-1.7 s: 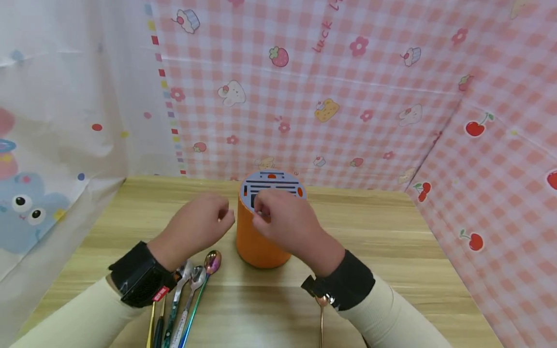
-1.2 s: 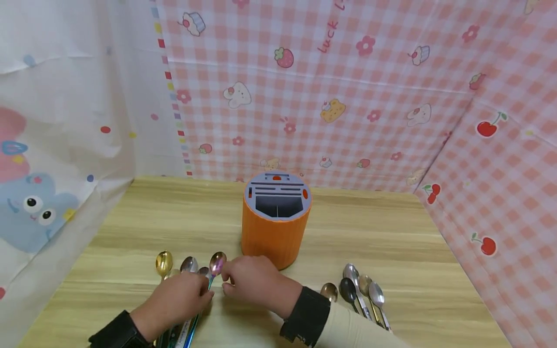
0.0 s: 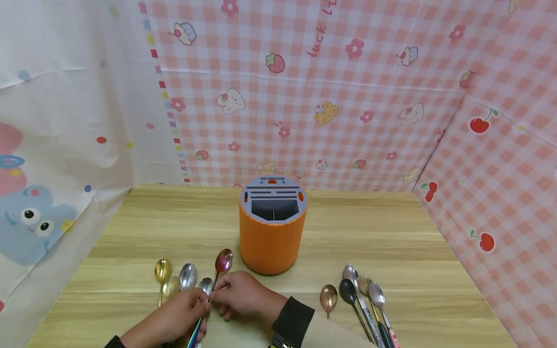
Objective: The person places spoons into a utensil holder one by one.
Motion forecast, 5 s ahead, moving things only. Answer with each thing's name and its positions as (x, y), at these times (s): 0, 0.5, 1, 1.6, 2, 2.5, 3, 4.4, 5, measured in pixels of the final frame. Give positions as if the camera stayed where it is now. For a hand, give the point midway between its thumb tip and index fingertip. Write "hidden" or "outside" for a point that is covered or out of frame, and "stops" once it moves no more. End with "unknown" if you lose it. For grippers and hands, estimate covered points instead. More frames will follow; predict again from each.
iridescent long spoon: (211, 291) (221, 265) (244, 210) (284, 160) (295, 169) (294, 186) (293, 193) (298, 195) (298, 195)
left hand: (213, 303) (225, 288) (245, 245) (279, 199) (290, 195) (288, 207) (286, 209) (240, 242) (214, 292)
right hand: (213, 292) (220, 256) (242, 211) (279, 161) (292, 166) (290, 188) (287, 200) (243, 239) (220, 283)

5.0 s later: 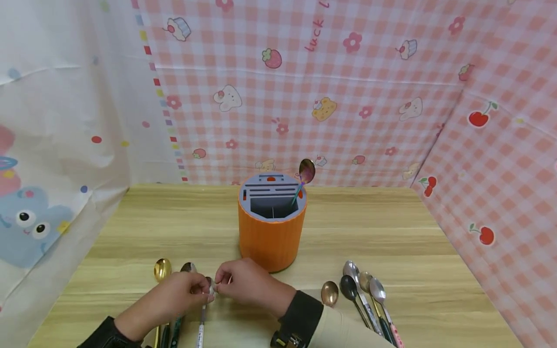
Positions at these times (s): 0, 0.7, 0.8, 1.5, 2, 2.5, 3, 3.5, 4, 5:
silver spoon with white handle: (203, 314) (202, 311) (201, 311) (199, 306) (206, 273) (226, 240) (250, 217) (275, 189) (284, 186) (296, 198)
left hand: (214, 292) (206, 318) (205, 318) (200, 305) (213, 276) (232, 247) (254, 225) (277, 199) (290, 196) (287, 209)
right hand: (219, 282) (210, 297) (210, 296) (205, 295) (209, 259) (228, 229) (254, 206) (279, 180) (287, 180) (300, 183)

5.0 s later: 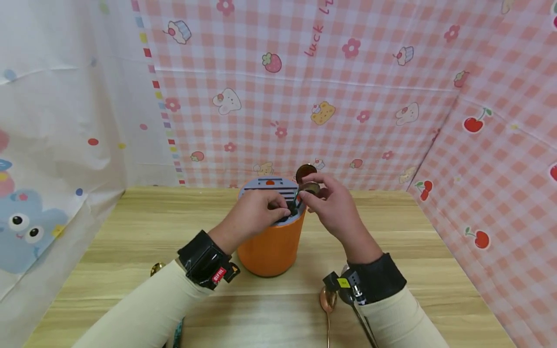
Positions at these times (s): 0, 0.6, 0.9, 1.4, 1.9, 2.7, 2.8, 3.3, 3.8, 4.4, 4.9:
silver spoon with green handle: (179, 329) (179, 329) (179, 329) (179, 329) (179, 329) (182, 308) (181, 309) (184, 308) (187, 293) (204, 267) (238, 227)
left hand: (286, 212) (286, 213) (271, 215) (233, 251) (206, 298) (190, 312) (190, 312) (187, 310) (194, 297) (212, 270) (242, 235)
right hand: (300, 187) (302, 182) (282, 196) (237, 231) (202, 273) (196, 299) (194, 301) (195, 299) (194, 279) (209, 249) (241, 210)

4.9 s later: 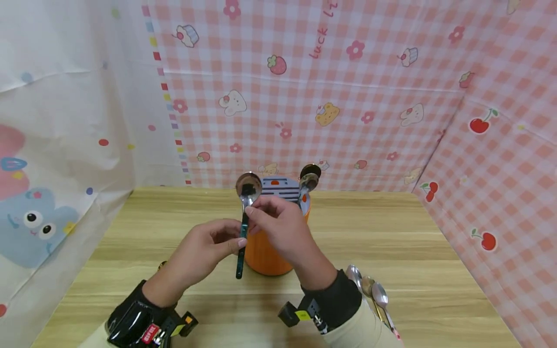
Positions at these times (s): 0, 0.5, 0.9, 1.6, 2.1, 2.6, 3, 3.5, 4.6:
silver spoon with green handle: (245, 222) (282, 178) (299, 172) (297, 193) (305, 191) (305, 194) (308, 194) (314, 193) (314, 193)
left hand: (248, 233) (279, 193) (294, 187) (290, 206) (294, 206) (292, 208) (293, 206) (269, 210) (193, 292)
right hand: (247, 209) (281, 167) (298, 164) (297, 186) (306, 181) (307, 187) (302, 198) (272, 208) (196, 283)

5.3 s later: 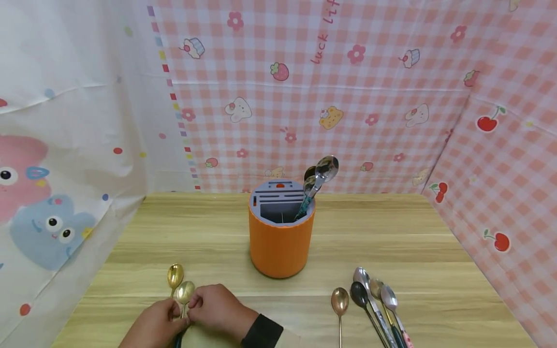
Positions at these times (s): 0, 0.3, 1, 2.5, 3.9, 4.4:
gold spoon with dark handle: (183, 314) (186, 314) (191, 303) (256, 200) hidden hidden
left hand: (188, 312) (188, 314) (195, 298) (259, 221) (258, 206) (242, 217)
right hand: (193, 306) (196, 306) (194, 288) (257, 173) (261, 183) (241, 199)

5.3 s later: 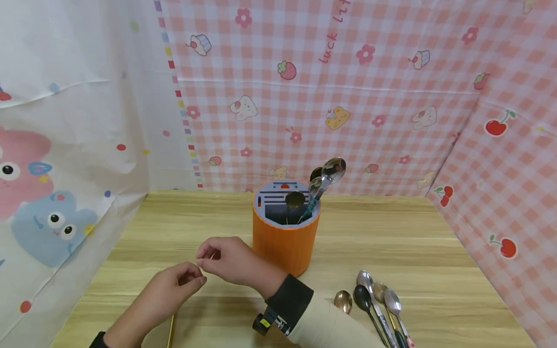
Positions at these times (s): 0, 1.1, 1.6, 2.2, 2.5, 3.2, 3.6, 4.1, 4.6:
long gold spoon: (172, 326) (174, 314) (179, 318) (187, 303) (194, 291) (218, 258) (247, 224) (273, 187) (278, 188)
left hand: (207, 275) (177, 324) (176, 328) (193, 315) (200, 304) (226, 277) (251, 247) (272, 210) (279, 207)
right hand: (201, 258) (187, 312) (186, 316) (190, 298) (194, 278) (216, 236) (246, 202) (271, 168) (275, 169)

